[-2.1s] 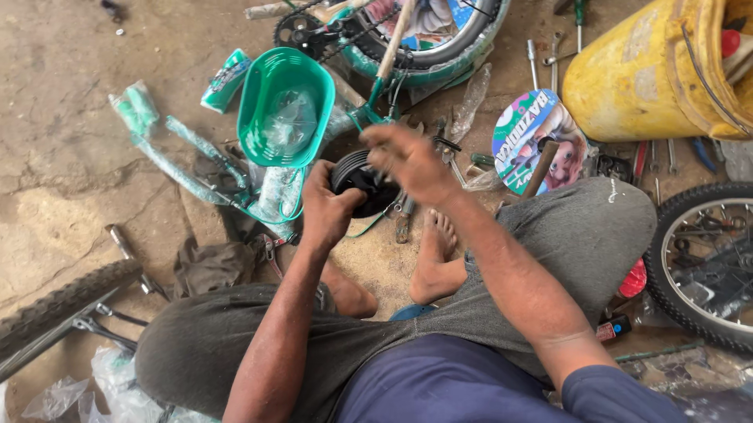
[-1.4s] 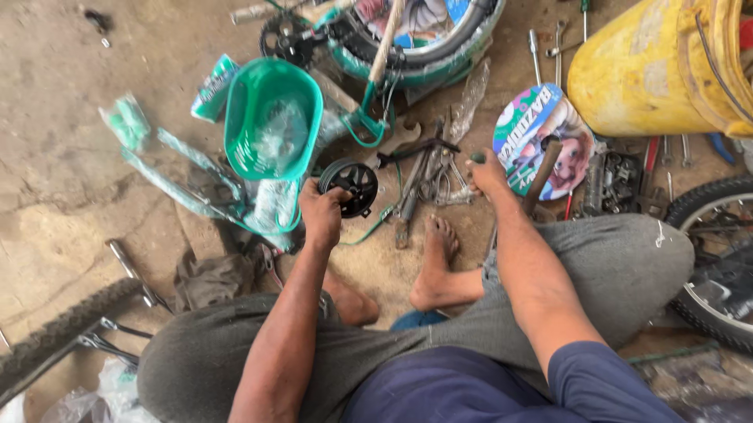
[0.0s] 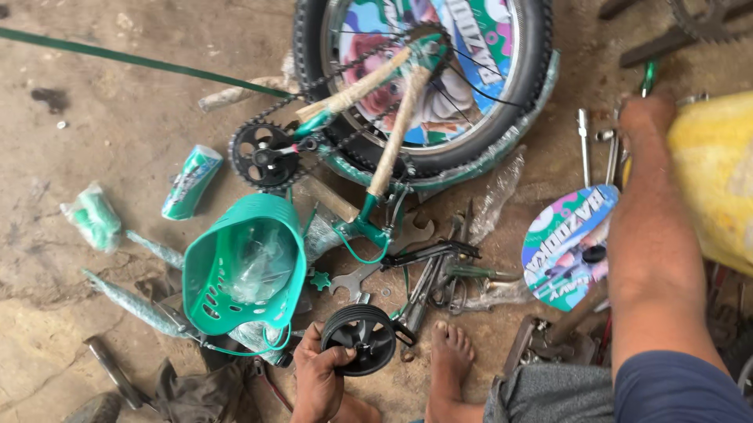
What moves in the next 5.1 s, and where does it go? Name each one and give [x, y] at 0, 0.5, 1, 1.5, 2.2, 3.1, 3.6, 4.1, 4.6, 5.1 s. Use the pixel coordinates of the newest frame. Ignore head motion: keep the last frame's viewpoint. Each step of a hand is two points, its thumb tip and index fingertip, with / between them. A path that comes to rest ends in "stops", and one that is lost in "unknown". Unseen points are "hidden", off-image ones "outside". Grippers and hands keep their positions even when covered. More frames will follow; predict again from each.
black training wheel with bracket: [359, 340] [345, 271] [344, 234] [343, 273] [360, 287] outside outside outside outside outside
long green-handled screwdriver: [646, 92] [665, 103] outside outside outside hidden hidden outside outside hidden
left hand: [349, 351]/[338, 331] [336, 282]/[328, 270] [337, 239]/[337, 236] [324, 252]/[326, 250] [350, 285]/[348, 281] outside outside outside outside outside
right hand: [624, 94]/[642, 90] [645, 105]/[644, 112] [474, 300]/[463, 278] outside/[410, 376] outside/[364, 398] outside outside outside outside outside

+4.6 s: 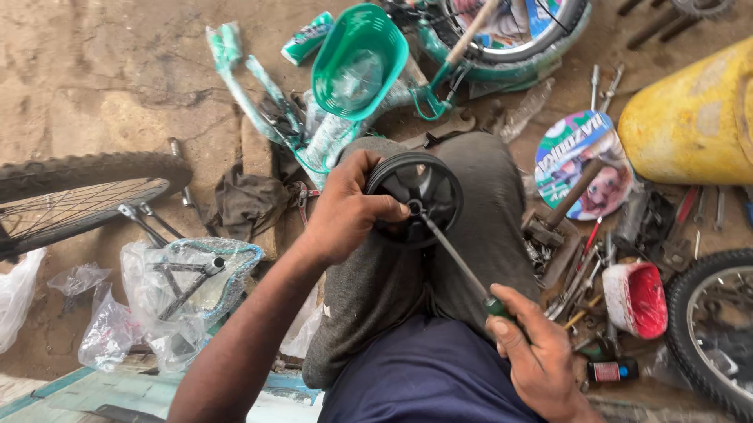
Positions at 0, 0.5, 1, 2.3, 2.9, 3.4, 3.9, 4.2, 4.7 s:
black training wheel with bracket: [414, 201] [370, 177] [361, 185] [339, 168] [343, 166] stops
long green-handled screwdriver: [480, 289] [462, 175] [411, 146] [467, 175] [475, 158] [466, 153] [465, 158] [471, 158] [474, 156]
left hand: [401, 209]/[395, 176] [357, 190]/[341, 167] [337, 190]/[329, 151] [333, 177]/[314, 150] stops
right hand: [499, 324]/[498, 290] [451, 184]/[444, 160] [420, 171]/[405, 157] [504, 201]/[493, 163] [514, 178]/[493, 146] [509, 175]/[480, 144] [508, 184]/[483, 147] [513, 184]/[491, 148] [518, 178]/[490, 147]

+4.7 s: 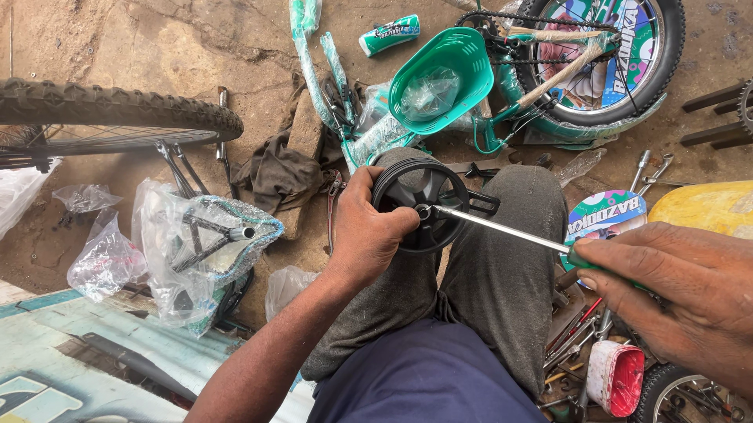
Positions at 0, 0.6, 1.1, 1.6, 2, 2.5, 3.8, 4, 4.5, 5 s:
long green-handled screwdriver: [554, 246] [552, 243] [533, 270] [527, 265] [554, 262] [546, 254] [550, 181] [553, 181] [555, 183] [560, 180]
left hand: [411, 216]/[397, 181] [410, 216]/[396, 182] [411, 215]/[397, 180] [410, 224]/[392, 166] [411, 218]/[390, 165] [414, 221]/[397, 163] [417, 209]/[408, 157] stops
right hand: [594, 283]/[575, 245] [596, 280]/[576, 241] [553, 304]/[552, 272] [550, 302]/[550, 269] [577, 301]/[581, 266] [574, 301]/[560, 244] [559, 198]/[515, 173] [558, 199]/[515, 174] [560, 199]/[518, 175] [561, 189]/[522, 171]

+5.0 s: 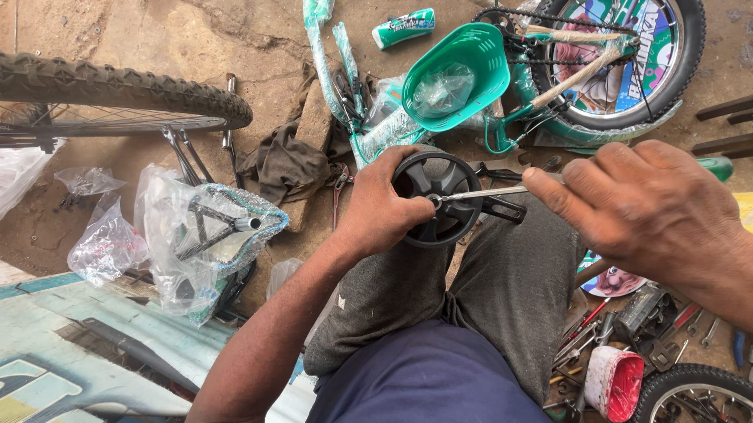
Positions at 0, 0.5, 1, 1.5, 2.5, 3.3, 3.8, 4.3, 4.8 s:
long green-handled screwdriver: [576, 183] [532, 196] [575, 202] [565, 207] [550, 206] [555, 193] [543, 195] [562, 195] [554, 208]
left hand: [427, 206]/[420, 153] [424, 205]/[421, 155] [423, 202]/[420, 154] [425, 204]/[423, 157] [426, 212]/[412, 157] [430, 223]/[415, 162] stops
right hand: [576, 192]/[537, 171] [550, 200]/[512, 186] [553, 205]/[527, 178] [561, 215]/[522, 187] [537, 221]/[530, 197] [527, 216]/[509, 189] [521, 208]/[506, 193] [531, 214]/[513, 191] [539, 224]/[512, 197]

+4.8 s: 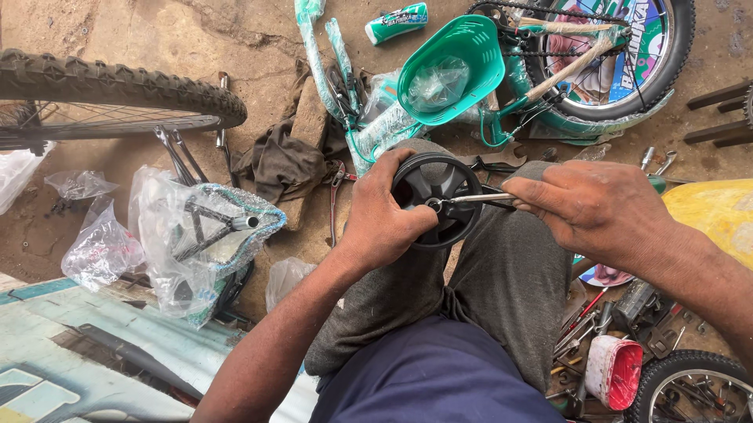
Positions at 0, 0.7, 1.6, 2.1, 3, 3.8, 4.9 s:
black training wheel with bracket: [435, 201] [433, 206] [431, 249] [502, 227] [514, 211] stops
long green-handled screwdriver: [551, 193] [561, 175] [480, 273] [538, 260] [591, 259] [599, 217] [640, 244]
left hand: [427, 213]/[412, 154] [425, 214]/[410, 154] [417, 216]/[417, 187] [504, 247]/[503, 200] [517, 261]/[513, 200] [519, 251]/[513, 196] [517, 248]/[511, 194]
right hand: [536, 210]/[508, 183] [540, 188]/[506, 175] [481, 250]/[464, 255] [534, 248]/[514, 250] [576, 265]/[576, 241] [562, 226]/[564, 214] [562, 230]/[586, 243]

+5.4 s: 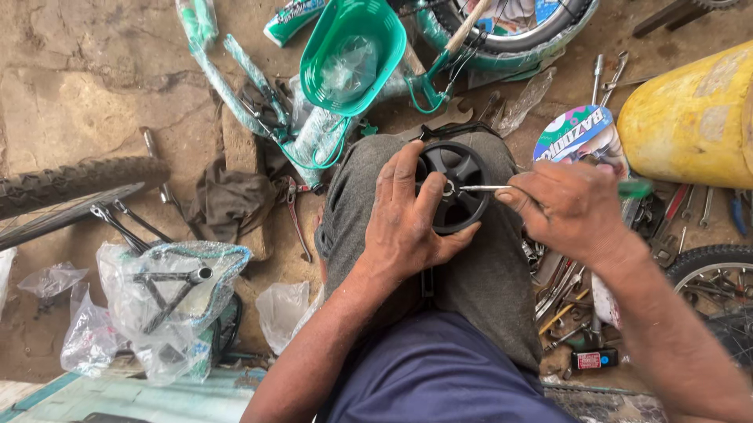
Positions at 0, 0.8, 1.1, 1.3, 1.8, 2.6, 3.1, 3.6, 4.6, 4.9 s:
black training wheel with bracket: [448, 188] [450, 185] [449, 185] [448, 183] [448, 185] [434, 186] [443, 195] [437, 198] [434, 184] [431, 182]
long green-handled screwdriver: [555, 188] [555, 133] [549, 118] [547, 109] [553, 108] [525, 219] [542, 260] [484, 298] [462, 287] [468, 289]
right hand: [500, 196]/[515, 190] [500, 178]/[520, 159] [493, 174]/[519, 150] [494, 169]/[517, 145] [496, 175]/[511, 154] [477, 193]/[493, 199] [532, 240]/[520, 232] [503, 340]/[504, 306] [483, 331]/[466, 298] [488, 340]/[478, 303]

